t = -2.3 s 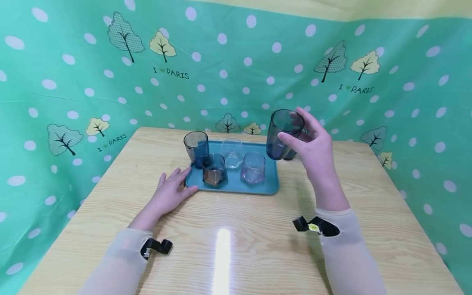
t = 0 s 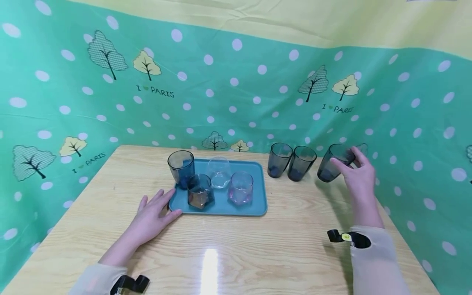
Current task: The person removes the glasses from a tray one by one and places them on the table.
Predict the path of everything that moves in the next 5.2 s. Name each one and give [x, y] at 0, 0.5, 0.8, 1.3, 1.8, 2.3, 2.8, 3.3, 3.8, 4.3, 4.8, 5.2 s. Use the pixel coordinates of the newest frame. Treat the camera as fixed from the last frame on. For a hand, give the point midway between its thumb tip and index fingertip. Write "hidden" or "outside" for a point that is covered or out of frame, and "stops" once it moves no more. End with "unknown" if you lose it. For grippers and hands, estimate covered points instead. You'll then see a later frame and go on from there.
tall dark blue glass: [334, 163] [328, 166] [326, 167] [325, 167] stops
right hand: [344, 150] [338, 154] [335, 155] [333, 155] unknown

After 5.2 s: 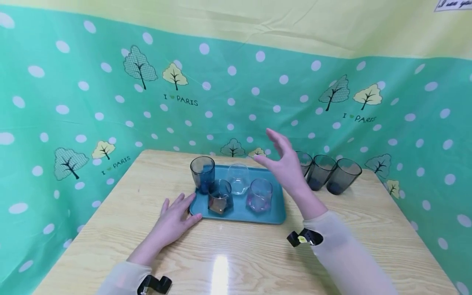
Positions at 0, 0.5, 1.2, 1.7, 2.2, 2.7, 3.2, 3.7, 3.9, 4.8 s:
right hand: [258, 142] [225, 146] [204, 155] [199, 162] stops

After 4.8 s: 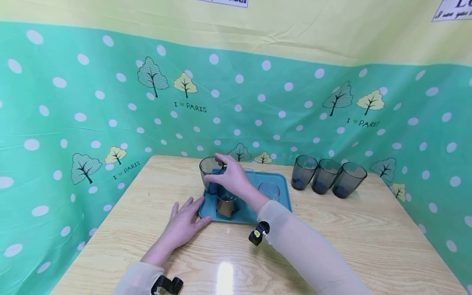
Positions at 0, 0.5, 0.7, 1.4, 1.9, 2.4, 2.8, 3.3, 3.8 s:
tall dark blue glass: [212, 175] [213, 166] [217, 163] [253, 159] [278, 158] [305, 160] [326, 164] [342, 167] [355, 173]
right hand: [206, 165] [207, 155] [212, 151] [250, 145] [276, 145] [306, 145] [328, 146] [344, 151] [360, 158]

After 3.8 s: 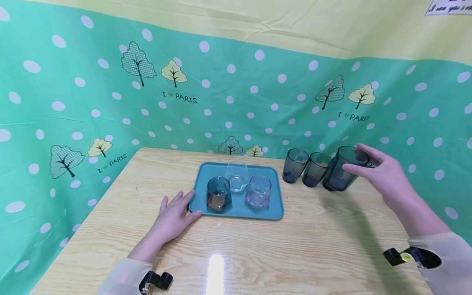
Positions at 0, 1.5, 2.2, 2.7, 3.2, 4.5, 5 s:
tall dark blue glass: [346, 168] [369, 180] [364, 177] [362, 176] stops
right hand: [351, 152] [382, 167] [375, 166] [372, 166] [370, 164] [369, 164] [372, 167]

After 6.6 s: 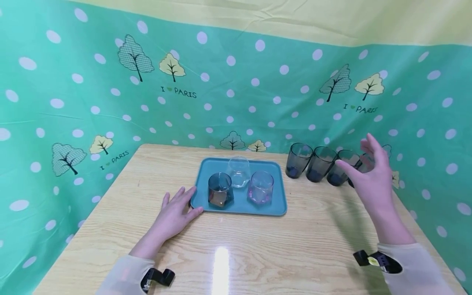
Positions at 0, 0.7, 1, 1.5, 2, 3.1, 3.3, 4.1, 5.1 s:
right hand: [355, 146] [310, 143] [299, 146] [278, 157] [267, 167] [260, 179] [259, 180] stops

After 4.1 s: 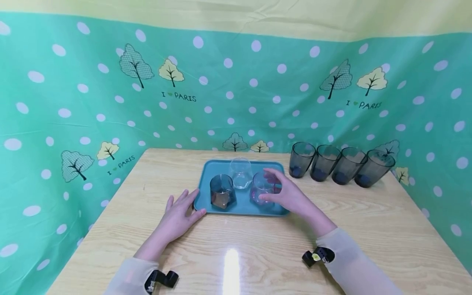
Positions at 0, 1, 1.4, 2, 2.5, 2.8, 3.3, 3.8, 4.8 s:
short purple faceted glass: [263, 188] [263, 189] [264, 189] [265, 187] [274, 178] [282, 173] [301, 174] [302, 176] [303, 181]
right hand: [259, 183] [260, 184] [260, 184] [262, 182] [271, 174] [281, 169] [300, 168] [302, 170] [302, 176]

